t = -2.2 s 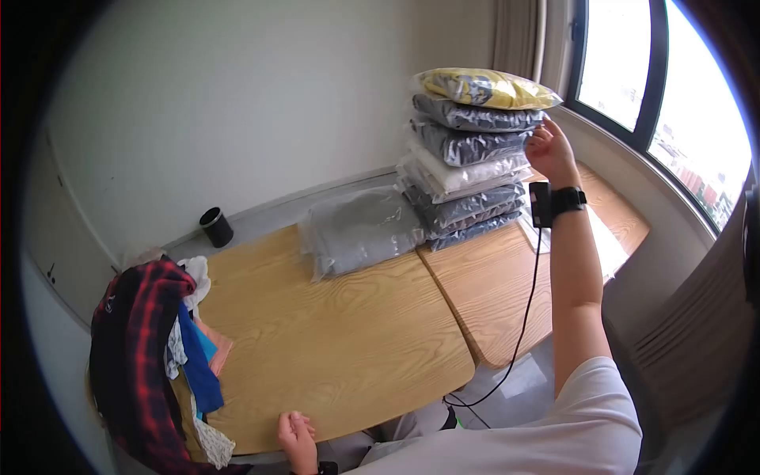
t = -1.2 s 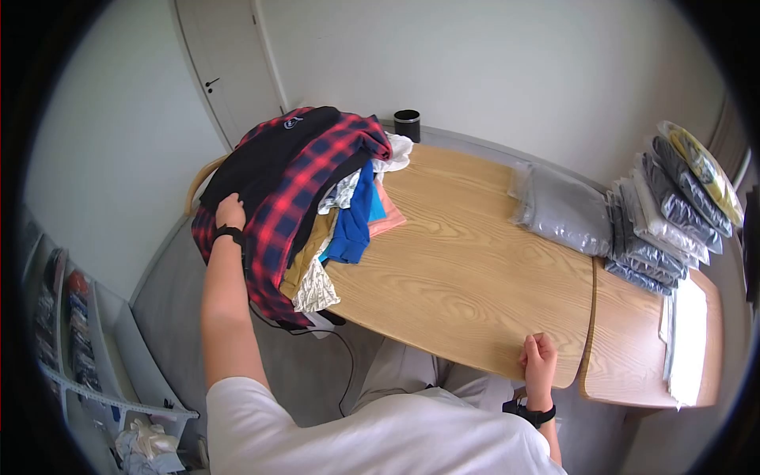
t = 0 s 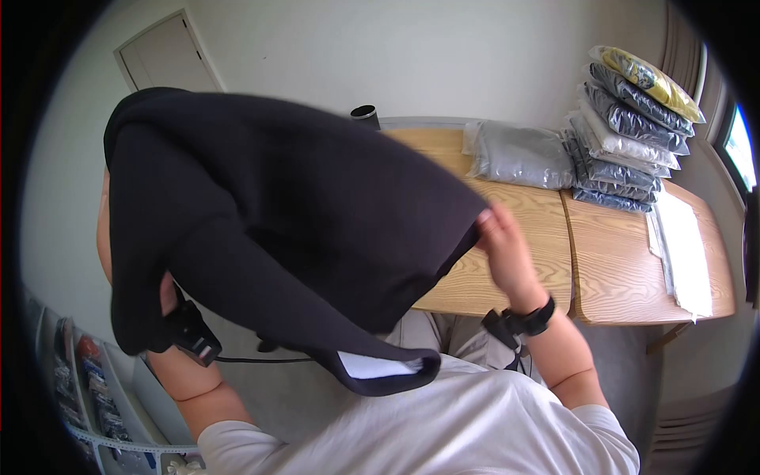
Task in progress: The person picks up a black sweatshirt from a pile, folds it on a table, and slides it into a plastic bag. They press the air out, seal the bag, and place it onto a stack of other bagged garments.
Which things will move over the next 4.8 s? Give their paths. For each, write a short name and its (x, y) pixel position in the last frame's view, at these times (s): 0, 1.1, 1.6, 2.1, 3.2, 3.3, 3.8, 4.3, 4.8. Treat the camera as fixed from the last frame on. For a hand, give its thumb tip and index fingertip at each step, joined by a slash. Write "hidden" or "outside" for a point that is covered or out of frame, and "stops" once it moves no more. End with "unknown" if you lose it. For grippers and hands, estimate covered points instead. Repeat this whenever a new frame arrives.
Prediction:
black sweatshirt with bear logo: (297, 220) (447, 227) (448, 227) (453, 230) (456, 252) (458, 249) (454, 241) (462, 241) (474, 239)
left hand: (126, 201)/(135, 150) (360, 276)/(371, 246) (363, 300)/(377, 268) (361, 303)/(376, 271) (353, 317)/(365, 298) (345, 310)/(351, 298) (355, 251)/(352, 250) (361, 254)/(350, 243) (487, 283)/(478, 244)
right hand: (480, 209)/(469, 210) (458, 188)/(454, 167) (477, 119)/(480, 118) (555, 201)/(553, 206) (517, 349)/(520, 335) (530, 347)/(531, 332) (550, 244)/(539, 245) (536, 278)/(533, 272) (521, 259)/(509, 250)

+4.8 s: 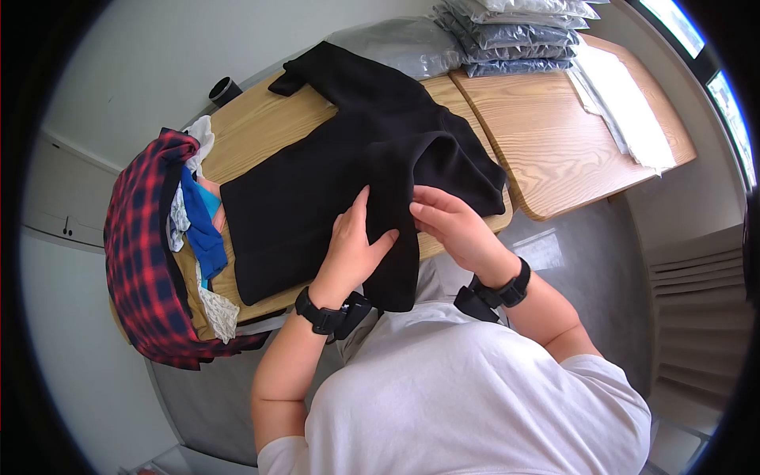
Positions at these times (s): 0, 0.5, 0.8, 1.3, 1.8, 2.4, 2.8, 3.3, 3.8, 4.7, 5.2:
black sweatshirt with bear logo: (356, 184) (361, 181) (361, 180) (357, 179) (366, 178) (354, 186) (333, 194) (332, 196) (346, 189) stops
left hand: (395, 232)/(364, 187) (381, 203)/(362, 161) (379, 206)/(363, 169) (372, 202)/(373, 178) (329, 209)/(340, 187) (252, 256)/(262, 225) (239, 275)/(247, 257) (243, 295)/(252, 278) (257, 289)/(266, 263) unknown
right hand: (423, 190)/(403, 182) (476, 173)/(479, 144) (469, 173)/(477, 161) (469, 166)/(468, 146) (476, 190)/(478, 176) (479, 186)/(482, 172) (479, 184)/(483, 174) (483, 187)/(485, 177) (458, 188)/(454, 155) (417, 205)/(431, 166) (432, 107)/(424, 81)

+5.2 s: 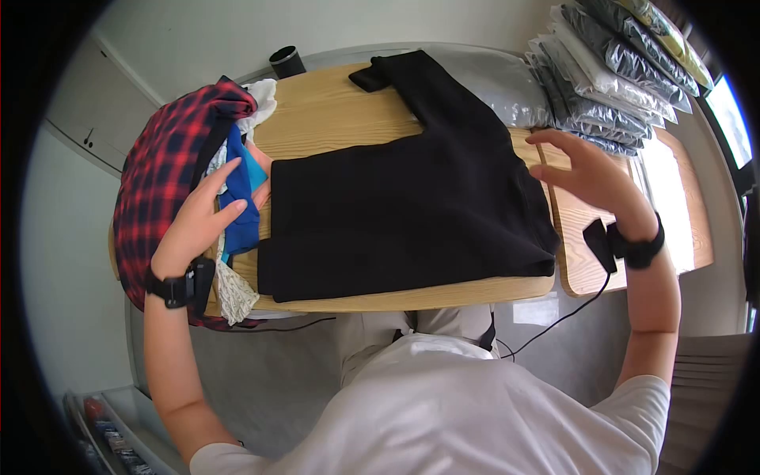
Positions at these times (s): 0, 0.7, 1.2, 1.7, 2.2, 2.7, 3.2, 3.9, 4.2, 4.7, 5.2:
black sweatshirt with bear logo: (413, 211) (403, 201) (402, 225) (404, 230) (407, 227) (424, 224) (430, 224) (429, 228) (427, 231) (415, 228) (397, 227)
left hand: (240, 205)/(238, 160) (281, 167)/(292, 154) (273, 219)/(299, 213) (275, 224)/(305, 220) (272, 231)/(306, 211) (370, 193)/(392, 160) (352, 180)/(361, 172) (352, 366)/(362, 368) (344, 352)/(357, 349) (267, 229)/(263, 216) (260, 198)/(256, 184)
right hand: (537, 171)/(533, 140) (455, 69)/(465, 67) (500, 149)/(497, 144) (510, 158)/(507, 155) (479, 154)/(469, 146) (529, 217)/(495, 193) (528, 176)/(509, 151) (525, 169)/(516, 154) (533, 176)/(518, 168) (525, 177)/(522, 170) (516, 173)/(523, 172)

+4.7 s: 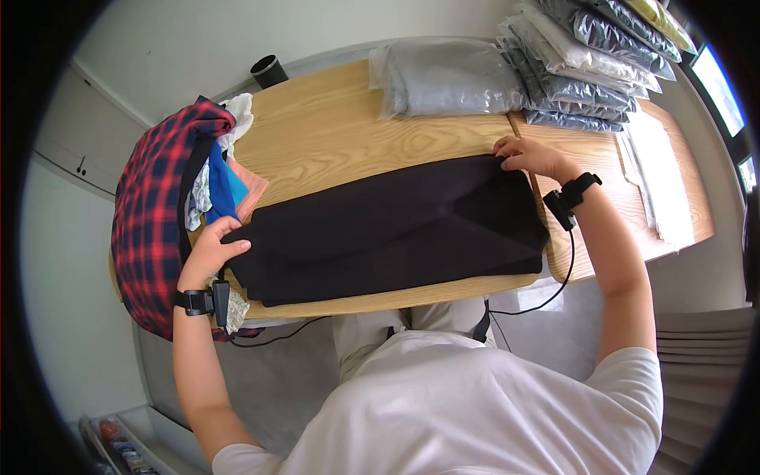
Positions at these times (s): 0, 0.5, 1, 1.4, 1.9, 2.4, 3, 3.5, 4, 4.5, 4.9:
black sweatshirt with bear logo: (392, 230) (374, 232) (381, 231) (385, 233) (382, 230) (380, 234) (354, 273) (448, 227) (458, 221) (439, 220) (446, 224)
left hand: (248, 246)/(244, 234) (240, 217)/(237, 203) (240, 221)/(245, 221) (261, 229)/(259, 224) (247, 218)/(264, 228) (257, 234)/(274, 239) (236, 296)/(256, 265) (449, 137)/(455, 150) (448, 202)/(449, 196) (410, 286)/(418, 238) (428, 282)/(435, 238)
right hand: (501, 168)/(498, 160) (491, 165)/(500, 163) (498, 167)/(504, 157) (429, 222)/(415, 185) (365, 252)/(366, 205) (371, 256)/(371, 217) (355, 299)/(346, 265) (395, 256)/(382, 249) (419, 238)/(401, 230) (402, 277)/(387, 261) (405, 290)/(392, 275)

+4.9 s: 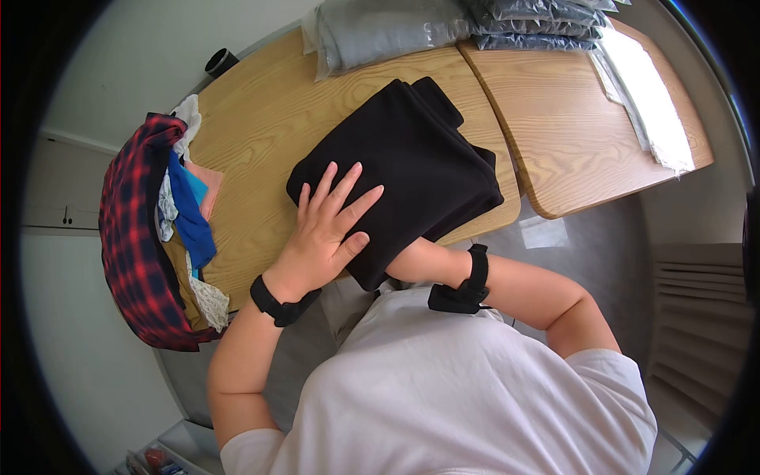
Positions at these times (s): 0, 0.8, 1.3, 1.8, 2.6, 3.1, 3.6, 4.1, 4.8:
black sweatshirt with bear logo: (394, 172) (395, 178) (387, 182) (391, 179) (392, 181) (384, 117) (434, 121) stops
left hand: (374, 242)/(378, 191) (384, 270)/(393, 208) (382, 266)/(388, 206) (327, 181)/(301, 132) (354, 183)/(374, 146) (341, 202)/(339, 198) (359, 256)/(376, 204) (358, 255)/(386, 205) (438, 225)/(450, 155)
right hand: (363, 253)/(345, 240) (460, 174)/(487, 165) (404, 192)/(390, 148) (402, 194)/(391, 147) (411, 197)/(432, 167) (427, 158)/(409, 123) (415, 219)/(401, 178) (583, 119)/(585, 104) (657, 125)/(659, 129)

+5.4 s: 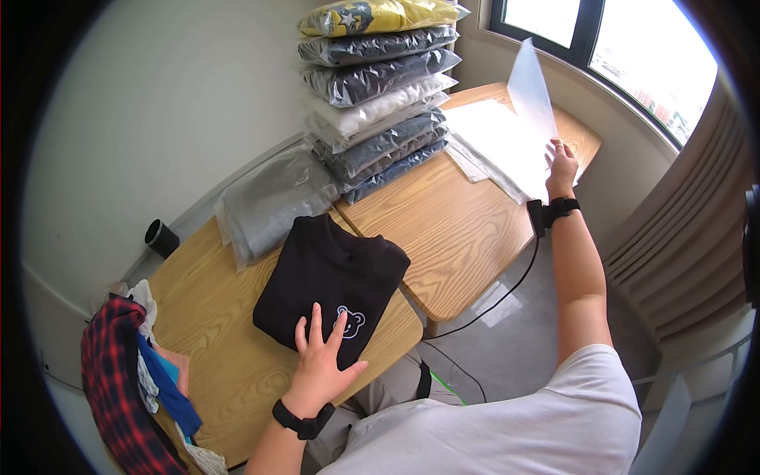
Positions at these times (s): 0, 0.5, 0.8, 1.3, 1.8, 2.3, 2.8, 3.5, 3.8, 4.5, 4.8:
black sweatshirt with bear logo: (331, 283) (331, 283) (331, 283) (331, 283) (331, 283) (349, 291) (374, 317) (366, 321) (369, 327) stops
clear plastic bag: (534, 119) (490, 171) (257, 309) (236, 373) (246, 365) (230, 363) stops
left hand: (358, 367)/(343, 314) (347, 382)/(329, 327) (212, 422)/(189, 375) (227, 425)/(203, 398) (233, 415)/(220, 397) (214, 411)/(193, 389) (312, 430)/(304, 397) (379, 381)/(376, 363) (376, 395)/(375, 372) (340, 329)/(331, 327) (338, 335)/(333, 307)
right hand: (558, 139)/(551, 139) (479, 242)/(467, 248) (270, 406)/(271, 407) (258, 431)/(260, 427) (395, 296)/(390, 309) (383, 296)/(373, 297) (418, 330)/(407, 325) (432, 369)/(426, 347) (422, 336)/(402, 338) (415, 342)/(394, 345) (414, 340)/(396, 342)

